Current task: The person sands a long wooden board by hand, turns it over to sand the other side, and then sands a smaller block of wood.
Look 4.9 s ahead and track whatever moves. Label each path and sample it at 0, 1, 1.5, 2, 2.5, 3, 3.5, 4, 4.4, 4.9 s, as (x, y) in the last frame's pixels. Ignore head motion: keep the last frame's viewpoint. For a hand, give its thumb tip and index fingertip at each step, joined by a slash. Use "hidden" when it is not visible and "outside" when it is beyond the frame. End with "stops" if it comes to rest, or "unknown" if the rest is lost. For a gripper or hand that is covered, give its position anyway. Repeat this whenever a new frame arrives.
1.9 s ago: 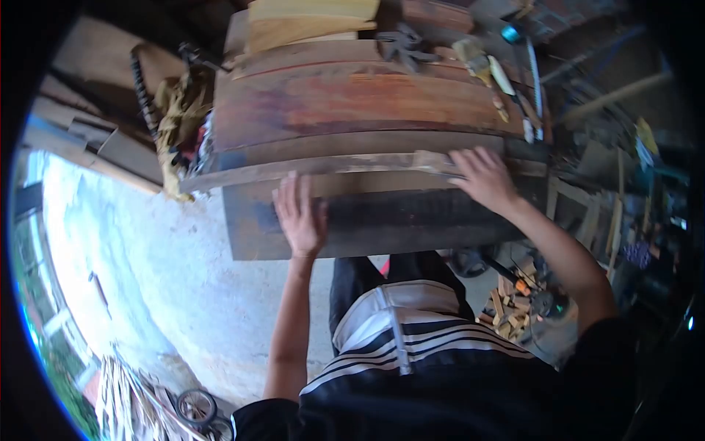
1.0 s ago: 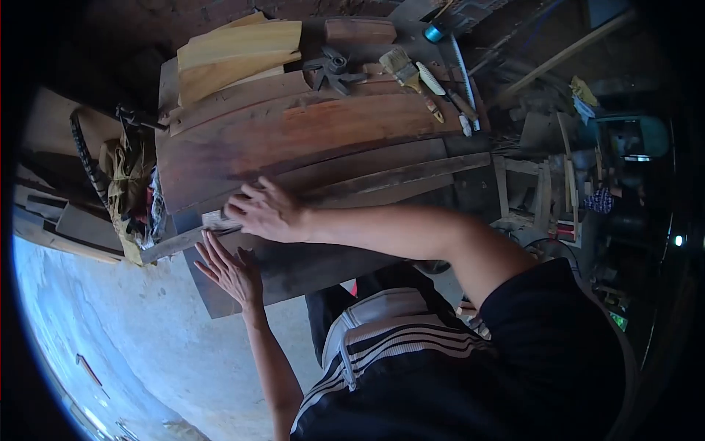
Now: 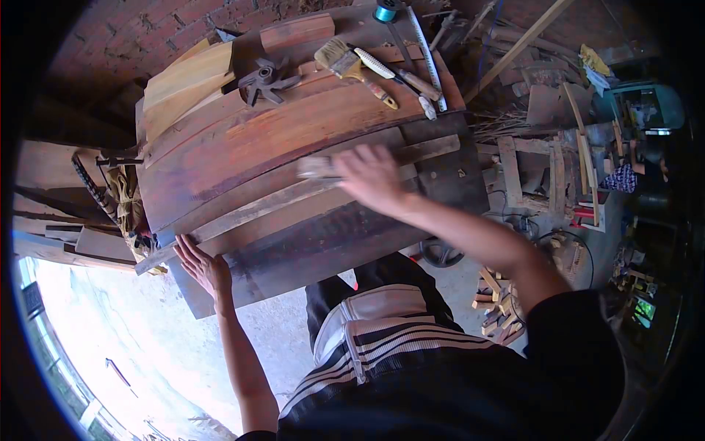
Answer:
wooden sanding block: (325, 168) (471, 147) (466, 151) (463, 152) (447, 148) (347, 185) (459, 165) (338, 201) (242, 231) (214, 233)
left hand: (212, 256)/(181, 234) (139, 282)/(143, 280) (132, 267)/(143, 260) (148, 251)/(145, 261) (197, 259)/(165, 266) (198, 241)/(181, 255) (198, 243)/(182, 259) (220, 250)/(198, 259) (253, 261)/(218, 262) (268, 252)/(253, 227)
right hand: (341, 186)/(340, 157) (480, 146)/(466, 141) (478, 142)/(463, 142) (469, 139)/(473, 143) (452, 162)/(462, 141) (362, 199)/(357, 175) (461, 178)/(459, 154) (351, 211)/(343, 188) (253, 238)/(242, 223) (224, 237)/(209, 225)

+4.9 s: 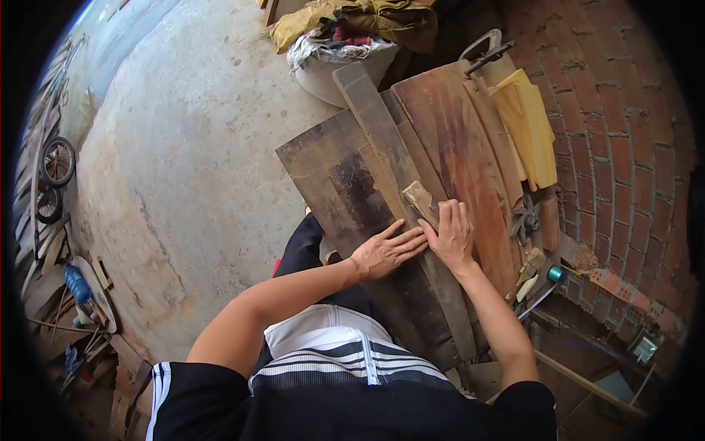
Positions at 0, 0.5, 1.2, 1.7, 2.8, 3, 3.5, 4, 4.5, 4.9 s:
wooden sanding block: (425, 206) (375, 107) (381, 117) (340, 67) (373, 108) (351, 54) (361, 83) (392, 167) (379, 146) (362, 87)
left hand: (403, 259)/(429, 243) (405, 256)/(425, 241) (399, 252)/(416, 238) (396, 258)/(410, 247) (328, 86)/(323, 68) (335, 82)/(338, 70) (332, 79)/(339, 69) (321, 73)/(340, 71) (315, 73)/(334, 73) (317, 71)/(333, 71)
right hand: (420, 217)/(438, 205) (371, 122)/(391, 108) (377, 134)/(396, 120) (335, 80)/(355, 66) (368, 124)/(387, 111) (348, 67)/(369, 56) (358, 97)/(377, 85) (386, 184)/(406, 173) (374, 167)/(397, 156) (355, 103)/(378, 90)

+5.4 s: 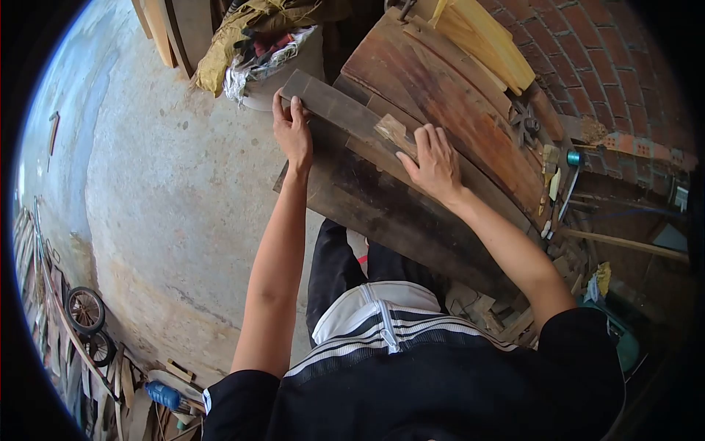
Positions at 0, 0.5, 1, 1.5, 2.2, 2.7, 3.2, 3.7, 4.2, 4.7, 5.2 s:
wooden sanding block: (401, 138) (360, 125) (279, 81) (275, 72) (298, 65) (378, 130) (433, 164) (396, 136) (470, 203) (523, 257) (511, 232)
left hand: (295, 97)/(283, 89) (276, 99)/(284, 89) (266, 104)/(286, 89) (261, 105)/(277, 88) (266, 103)/(280, 90) (269, 102)/(281, 89) (305, 92)/(280, 90) (304, 91)/(279, 87) (296, 89)/(258, 90) unknown
right hand: (401, 155)/(417, 138) (368, 145)/(381, 124) (290, 100)/(300, 75) (281, 87)/(291, 65) (300, 80)/(314, 56) (381, 148)/(396, 129) (432, 185)/(449, 168) (397, 158)/(415, 142) (466, 221)/(480, 208) (518, 267)/(531, 257) (505, 246)/(519, 236)

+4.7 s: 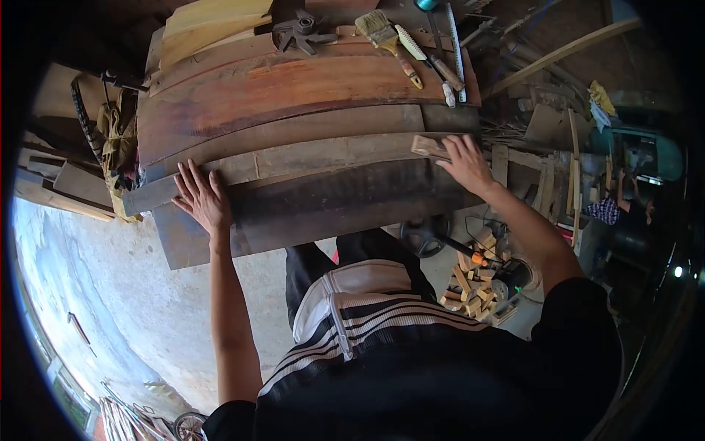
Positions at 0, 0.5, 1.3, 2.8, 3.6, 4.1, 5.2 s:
wooden sanding block: (434, 148) (375, 140) (473, 152) (170, 189) (160, 193) (248, 171) (437, 164)
right hand: (437, 163)/(444, 141) (384, 158)/(389, 136) (482, 138)/(473, 141) (182, 197)/(175, 177) (175, 205)/(166, 184) (262, 188)/(260, 161) (445, 176)/(447, 152)

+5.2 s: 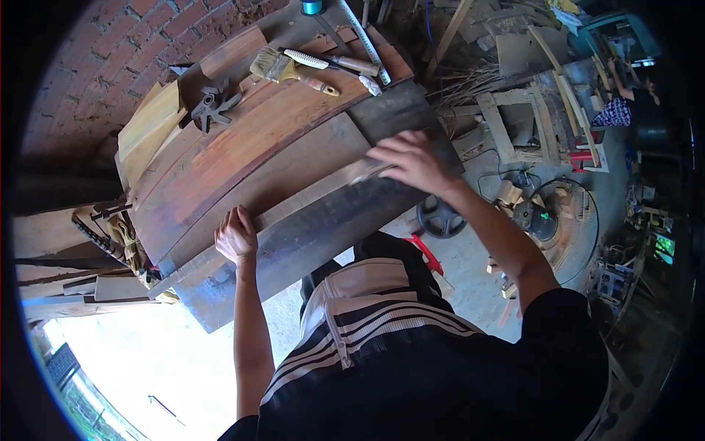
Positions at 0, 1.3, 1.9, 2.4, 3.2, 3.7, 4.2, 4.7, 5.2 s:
long narrow wooden board: (295, 203) (290, 196) (292, 195) (289, 187) (283, 192) (277, 193) (277, 193) (251, 215) (261, 208)
wooden sanding block: (371, 168) (468, 112) (426, 119) (414, 110) (399, 108) (329, 157) (281, 189) (288, 184) (173, 295)
left hand: (239, 207)/(241, 214) (242, 207)/(239, 214) (261, 216)/(244, 218) (253, 230)/(238, 209) (258, 229)/(234, 209) (241, 245)/(210, 226) (174, 320)/(172, 322) (158, 297)/(161, 290) (158, 296)/(161, 288)
right hand: (387, 174)/(374, 152) (468, 119)/(476, 106) (430, 109)/(423, 106) (409, 110)/(418, 96) (405, 117)/(400, 95) (342, 163)/(328, 143) (293, 192)/(278, 171) (296, 193)/(285, 171) (184, 295)/(168, 286)

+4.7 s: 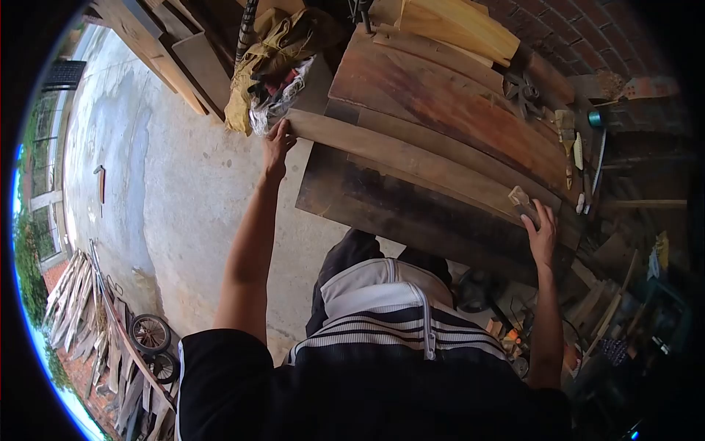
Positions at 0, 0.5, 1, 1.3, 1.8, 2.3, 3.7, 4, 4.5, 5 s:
long narrow wooden board: (430, 165) (445, 172) (453, 174) (453, 174) (443, 161) (454, 161) stops
wooden sanding block: (525, 206) (340, 147) (391, 146) (337, 145) (524, 198) (326, 128) (521, 180) (577, 212) (587, 221) (591, 216)
left hand: (284, 120)/(288, 117) (287, 119)/(290, 115) (284, 120)/(290, 111) (276, 142)/(294, 111) (289, 129)/(306, 112) (293, 128)/(299, 102) (443, 165)/(448, 141) (446, 168)/(440, 144) (439, 166)/(432, 143) (458, 170)/(440, 147)
right hand: (523, 216)/(534, 199) (350, 160)/(351, 135) (394, 163)/(403, 141) (342, 158)/(346, 137) (519, 207)/(537, 196) (334, 137)/(337, 119) (519, 195)/(536, 180) (573, 221)/(585, 214) (583, 229)/(595, 219) (590, 226)/(601, 218)

